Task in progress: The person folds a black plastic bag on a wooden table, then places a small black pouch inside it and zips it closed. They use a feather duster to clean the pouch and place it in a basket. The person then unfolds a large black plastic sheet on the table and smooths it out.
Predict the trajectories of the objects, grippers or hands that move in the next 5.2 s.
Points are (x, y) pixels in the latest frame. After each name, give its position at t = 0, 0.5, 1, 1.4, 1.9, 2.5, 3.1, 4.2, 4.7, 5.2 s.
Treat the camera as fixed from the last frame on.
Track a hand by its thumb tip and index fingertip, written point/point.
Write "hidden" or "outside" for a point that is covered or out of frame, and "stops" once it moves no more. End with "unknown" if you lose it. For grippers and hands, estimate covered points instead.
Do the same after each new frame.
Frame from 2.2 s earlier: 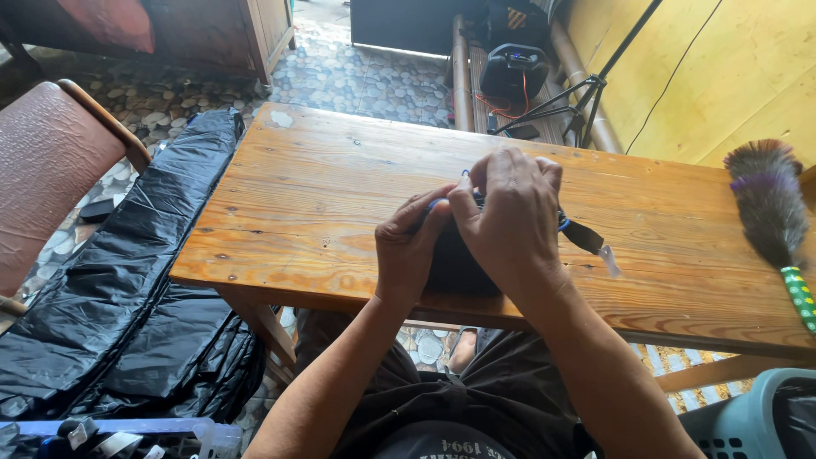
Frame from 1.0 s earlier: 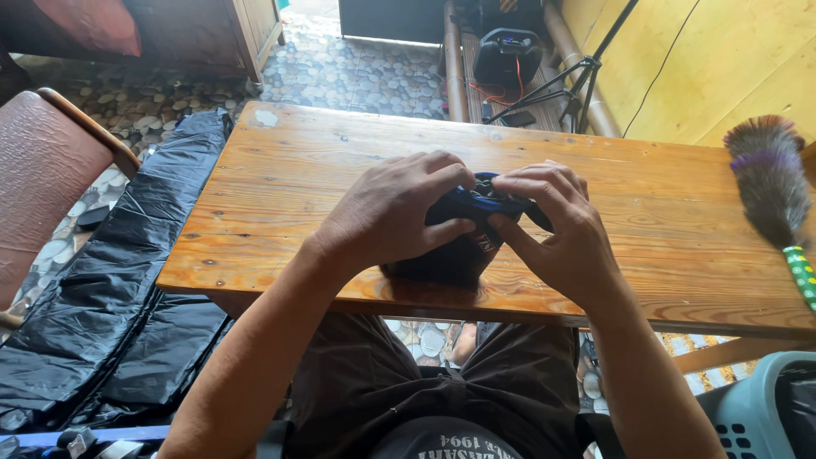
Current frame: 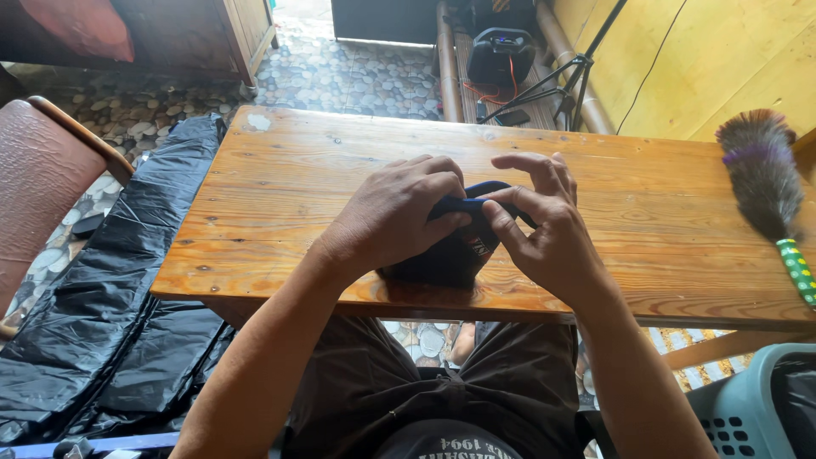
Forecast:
left hand: (461, 219)/(456, 203) (461, 223)/(457, 198) (460, 214)/(467, 193) (468, 221)/(459, 204) (470, 215)/(461, 208) (464, 216)/(471, 185) (463, 213)/(474, 179) (434, 196)/(441, 190) (422, 194)/(436, 200) (424, 187)/(446, 197)
right hand: (485, 208)/(483, 203) (483, 209)/(488, 172) (484, 211)/(507, 200) (486, 215)/(497, 213) (499, 206)/(495, 202) (491, 205)/(485, 199) stops

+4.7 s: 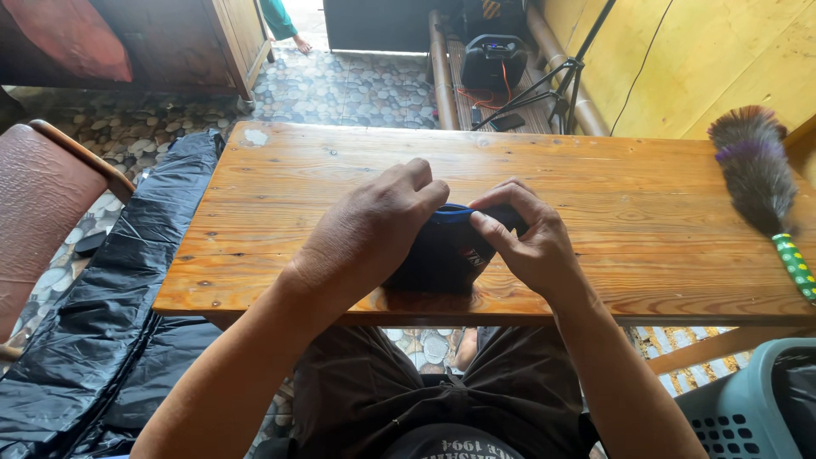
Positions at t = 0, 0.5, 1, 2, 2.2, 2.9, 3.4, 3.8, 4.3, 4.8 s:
black zippered pouch: (444, 252) (443, 253) (446, 257) (454, 265) (459, 254) (488, 194) (500, 193) (493, 197) (464, 184) (459, 194)
feather duster with green handle: (760, 190) (760, 190) (760, 190) (760, 190) (760, 190) (760, 190) (758, 179) (699, 170) (507, 215) (549, 158)
left hand: (416, 204)/(429, 209) (416, 197)/(438, 206) (448, 202)/(472, 205) (515, 206)/(530, 193) (515, 176)/(514, 124) (473, 216)/(463, 180) (467, 215)/(454, 179) (458, 211)/(438, 216) (406, 179)/(402, 194) (437, 142)/(410, 175)
right hand: (474, 217)/(473, 205) (475, 218)/(473, 204) (471, 222)/(475, 210) (481, 227)/(494, 216) (489, 199)/(493, 196) (499, 206)/(504, 177) (723, 228)/(801, 220) (694, 212)/(733, 207) (592, 213)/(608, 225) (618, 207)/(626, 214)

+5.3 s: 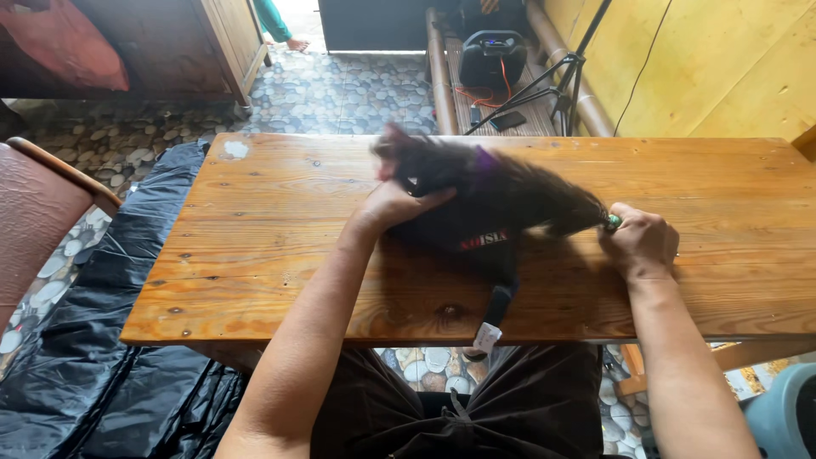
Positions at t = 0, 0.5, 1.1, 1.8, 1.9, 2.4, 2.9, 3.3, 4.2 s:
black zippered pouch: (459, 223) (462, 227) (474, 196) (471, 222) (472, 234) (472, 239) (473, 227) (473, 223) (451, 211)
feather duster with green handle: (510, 185) (518, 176) (558, 202) (533, 175) (505, 195) (508, 208) (516, 177) (521, 166) (517, 182)
left hand: (453, 196)/(427, 166) (449, 202)/(434, 196) (451, 206)/(405, 128) (438, 253)/(429, 217) (439, 250)/(428, 211) (439, 249)/(428, 199) (443, 253)/(441, 205) (450, 249)/(434, 201) (410, 160)/(415, 156)

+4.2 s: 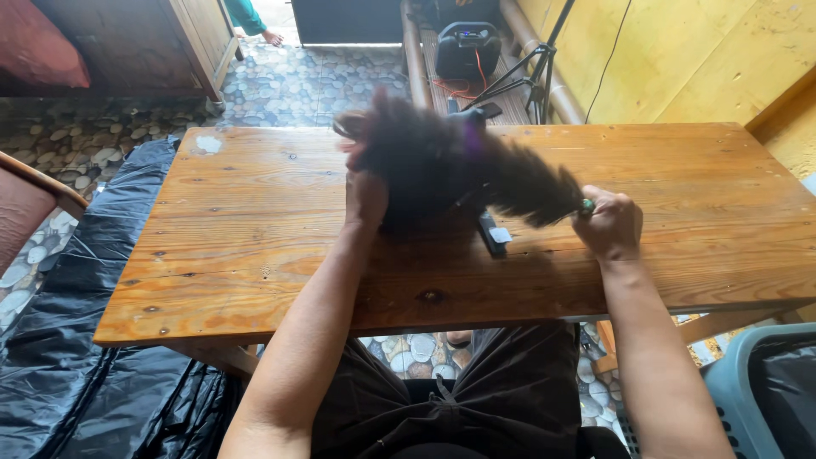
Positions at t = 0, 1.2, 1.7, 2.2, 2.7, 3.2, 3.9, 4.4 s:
black zippered pouch: (427, 198) (427, 170) (413, 169) (453, 180) (463, 188) (475, 199) (763, 288) outside
feather duster with green handle: (491, 168) (621, 129) (652, 156) (650, 165) stops
left hand: (385, 147)/(390, 144) (411, 162)/(388, 159) (404, 167)/(381, 158) (441, 195)/(416, 150) (424, 164)/(417, 160) (392, 169)/(390, 172) (575, 246)/(564, 246) outside
right hand: (582, 211)/(582, 215) (637, 206)/(658, 197) (652, 224)/(685, 200) (509, 186)/(520, 160) (517, 195)/(524, 169) (513, 189)/(517, 164) (710, 241)/(735, 211) outside

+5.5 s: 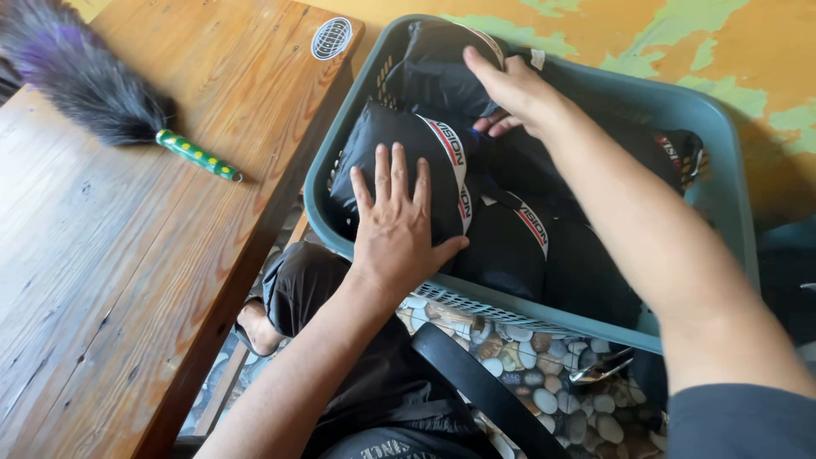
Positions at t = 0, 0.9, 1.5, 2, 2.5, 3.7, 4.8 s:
black pouch with logo stripe: (446, 70) (645, 203) (600, 270) (619, 303) hidden hidden hidden
black pouch with logo stripe: (405, 166) (402, 170) (416, 183) (519, 223) (521, 256) hidden hidden
left hand: (466, 242)/(422, 160) (458, 225)/(429, 160) (441, 189)/(378, 143) (525, 273)/(498, 225) (258, 370)/(225, 338) outside outside
right hand: (464, 47)/(487, 76) (677, 228)/(696, 231) (549, 206)/(547, 173) (526, 267)/(518, 201) (456, 235)/(427, 190) outside outside

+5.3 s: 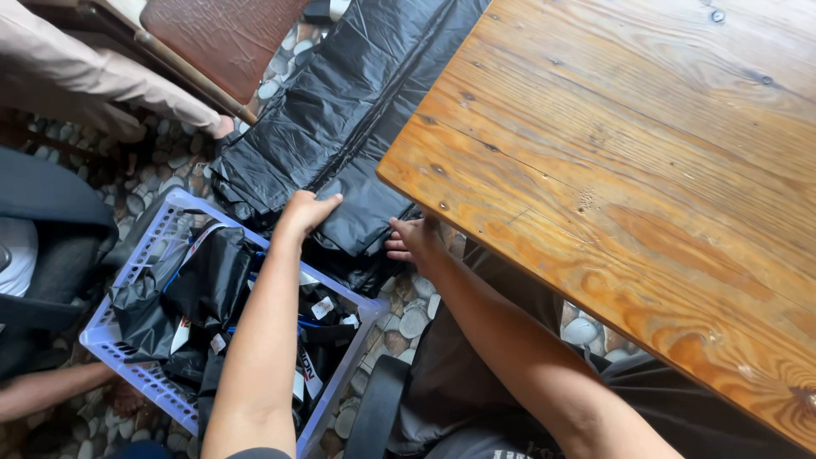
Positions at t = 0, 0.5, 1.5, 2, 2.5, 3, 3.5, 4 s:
large folded black plastic sheet: (367, 198) (352, 198) (91, 309) (523, 120) outside outside outside outside
left hand: (340, 197)/(317, 200) (314, 219)/(306, 219) unknown
right hand: (389, 217)/(400, 223) (395, 204)/(415, 222) (224, 159)/(243, 136) outside outside outside outside outside

